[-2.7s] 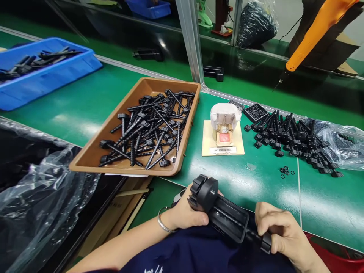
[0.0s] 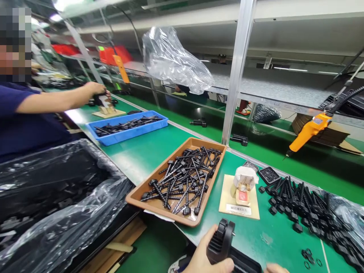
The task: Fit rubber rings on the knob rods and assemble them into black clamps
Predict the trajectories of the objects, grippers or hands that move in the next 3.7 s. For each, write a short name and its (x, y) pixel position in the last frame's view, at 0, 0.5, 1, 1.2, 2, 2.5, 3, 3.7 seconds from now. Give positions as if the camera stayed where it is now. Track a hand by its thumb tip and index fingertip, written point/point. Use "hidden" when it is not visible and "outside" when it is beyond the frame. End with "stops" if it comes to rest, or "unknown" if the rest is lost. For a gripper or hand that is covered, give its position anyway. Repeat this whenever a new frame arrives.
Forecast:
black plastic clamp: (229, 250) (235, 262) (233, 262) (231, 259) (232, 262) (229, 242) (241, 210) (252, 177)
left hand: (226, 264)/(222, 226) (233, 257)/(227, 236) (230, 258)/(224, 242) (229, 257)/(225, 240) (231, 257)/(226, 237) unknown

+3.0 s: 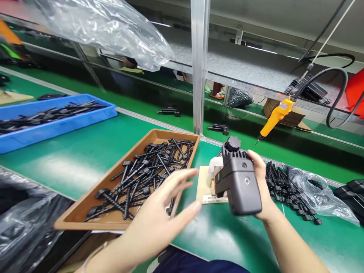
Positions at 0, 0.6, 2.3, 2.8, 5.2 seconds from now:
black plastic clamp: (215, 205) (225, 170) hidden (241, 204) hidden
white jig on yellow base: (210, 182) (210, 182) hidden (217, 204) hidden

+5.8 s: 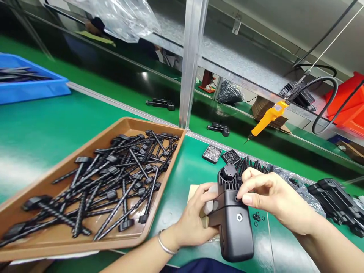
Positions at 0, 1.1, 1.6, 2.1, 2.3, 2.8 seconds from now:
black plastic clamp: (233, 216) (232, 207) (235, 213) (238, 214) stops
orange electric screwdriver: (268, 118) (268, 118) (289, 134) (293, 149) (299, 168) (277, 172)
white jig on yellow base: (205, 203) (200, 193) (199, 193) (201, 197) stops
left hand: (218, 221)/(221, 196) (232, 228)/(237, 193) (230, 224)/(238, 197) (229, 218)/(236, 205) stops
right hand: (238, 199)/(235, 205) (262, 131)/(276, 127) (267, 137)/(271, 133) unknown

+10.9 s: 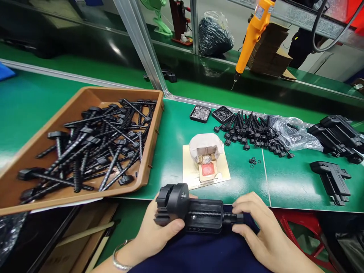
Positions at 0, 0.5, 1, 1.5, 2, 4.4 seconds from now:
black plastic clamp: (193, 210) (193, 208) (194, 209) (194, 209) (194, 207) (258, 166)
left hand: (183, 217)/(191, 201) (184, 216)/(190, 201) (185, 215)/(191, 200) (186, 216)/(190, 199) (186, 215)/(188, 195) (168, 181)/(172, 169)
right hand: (233, 227)/(233, 214) (232, 221)/(231, 213) (230, 223)/(230, 212) (229, 220)/(226, 209) (227, 217)/(227, 208) (213, 184)/(230, 140)

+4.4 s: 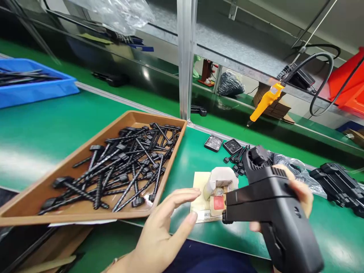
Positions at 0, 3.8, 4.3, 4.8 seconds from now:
black plastic clamp: (276, 209) hidden hidden (230, 188)
white jig on yellow base: (216, 193) hidden hidden (204, 180)
right hand: (233, 220)/(252, 180) (211, 145)/(213, 143) (210, 141)/(213, 143) (232, 147)/(227, 151)

